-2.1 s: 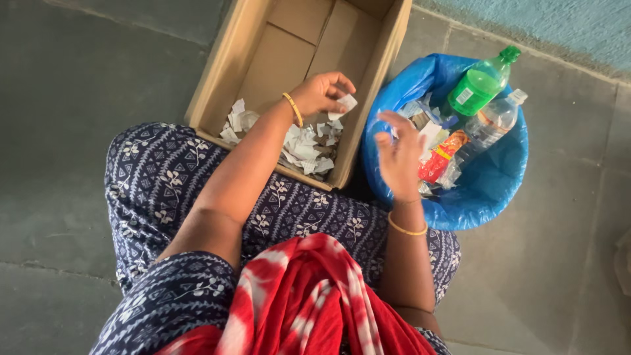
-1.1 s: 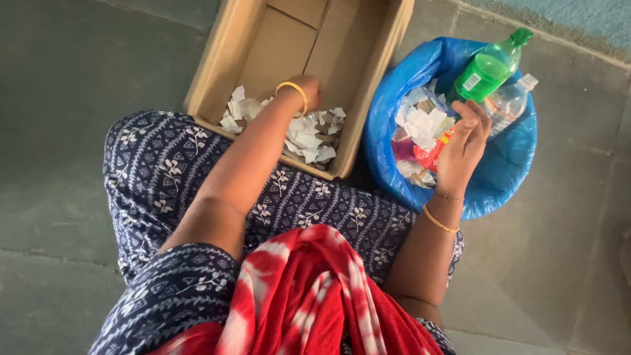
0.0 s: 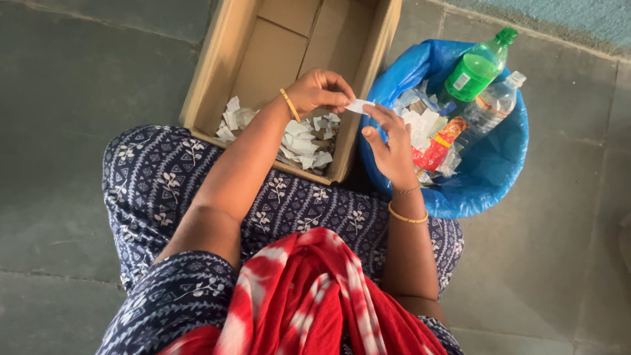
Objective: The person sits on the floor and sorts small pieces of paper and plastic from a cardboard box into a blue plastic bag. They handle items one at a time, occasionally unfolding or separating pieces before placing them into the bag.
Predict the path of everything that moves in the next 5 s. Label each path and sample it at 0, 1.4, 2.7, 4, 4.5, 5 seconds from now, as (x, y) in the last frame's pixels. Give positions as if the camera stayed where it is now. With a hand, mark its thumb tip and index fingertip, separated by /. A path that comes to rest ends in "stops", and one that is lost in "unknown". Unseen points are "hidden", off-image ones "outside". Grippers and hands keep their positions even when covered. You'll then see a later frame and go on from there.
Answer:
narrow white paper scrap: hidden hidden hidden (362, 122) (363, 112) (446, 98)
left hand: (345, 99)/(350, 97) (345, 108)/(352, 99) (353, 119)/(354, 113) (358, 120)/(361, 117) (351, 108)/(352, 105) (333, 102)/(332, 97)
right hand: (363, 129)/(366, 109) (389, 120)/(397, 109) (373, 127)/(374, 118) (365, 129)/(367, 128) (399, 124)/(407, 118) (445, 114)/(465, 105)

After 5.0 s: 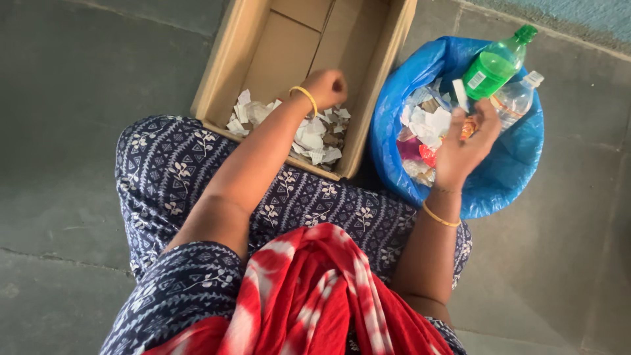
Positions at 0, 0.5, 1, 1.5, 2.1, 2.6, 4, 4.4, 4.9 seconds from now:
small white paper scrap: hidden hidden (358, 88) (436, 87) hidden hidden hidden hidden hidden
small white paper scrap: hidden hidden hidden hidden (344, 90) (356, 81) hidden hidden hidden
small white paper scrap: hidden hidden hidden hidden hidden hidden (374, 97) (403, 92) hidden
left hand: (343, 97)/(343, 92) (319, 117)/(323, 106) (352, 93)/(354, 84) (354, 92)/(356, 83) (339, 92)/(342, 89) (349, 80)/(346, 71) (369, 98)/(370, 95) (362, 94)/(362, 90) (334, 109)/(327, 110)
right hand: (459, 112)/(480, 103) (448, 107)/(460, 100) (395, 113)/(398, 107) (429, 110)/(439, 93) (462, 107)/(447, 95) (414, 108)/(413, 101) (382, 117)/(392, 96) (398, 116)/(412, 100) (439, 108)/(439, 102)

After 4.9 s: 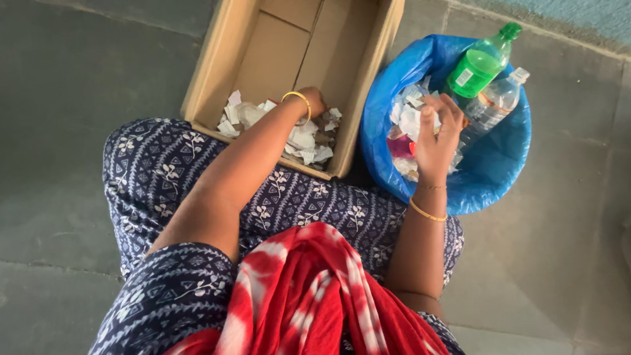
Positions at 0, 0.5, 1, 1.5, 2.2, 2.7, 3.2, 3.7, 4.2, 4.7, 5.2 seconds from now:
small white paper scrap: hidden (337, 83) (356, 97) hidden hidden hidden hidden hidden hidden hidden hidden
brown cardboard scrap: hidden hidden hidden hidden (336, 89) (382, 90) (402, 95) (422, 101) stops
left hand: (325, 109)/(318, 111) (335, 88)/(334, 82) (351, 99)/(353, 97) (339, 103)/(335, 101) (329, 83)/(332, 77) (342, 93)/(344, 93) (323, 106)/(321, 103) (343, 91)/(344, 87) (322, 115)/(334, 106) (319, 118)/(325, 113) (341, 85)/(339, 79)
right hand: (426, 107)/(426, 101) (419, 108)/(421, 101) (350, 128)/(356, 105) (429, 108)/(431, 97) (415, 107)/(413, 100) (375, 116)/(382, 104) (401, 110)/(407, 101) (342, 132)/(350, 109) (406, 116)/(426, 98) (408, 112)/(422, 101) (383, 117)/(393, 105)

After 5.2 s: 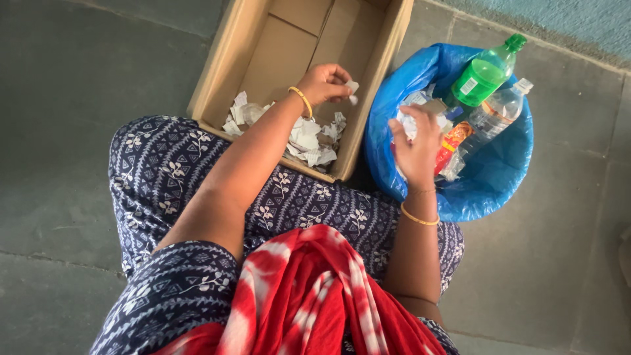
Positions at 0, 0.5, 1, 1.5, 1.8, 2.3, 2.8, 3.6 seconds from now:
crumpled paper scrap: (352, 91) (357, 102) (400, 99) hidden hidden hidden hidden hidden
triangular white paper scrap: hidden hidden hidden hidden (336, 102) (351, 95) (358, 103) (362, 112)
left hand: (350, 89)/(348, 83) (357, 99)/(359, 95) (343, 107)/(340, 101) (316, 122)/(319, 114) (333, 105)/(332, 95) (345, 100)/(351, 81) (353, 101)/(357, 91) (357, 107)/(360, 100)
right hand: (391, 123)/(401, 112) (356, 132)/(362, 115) (399, 120)/(408, 106) (446, 112)/(446, 106) (438, 114)/(438, 107) (389, 122)/(397, 109) (356, 133)/(364, 113) (363, 127)/(380, 112)

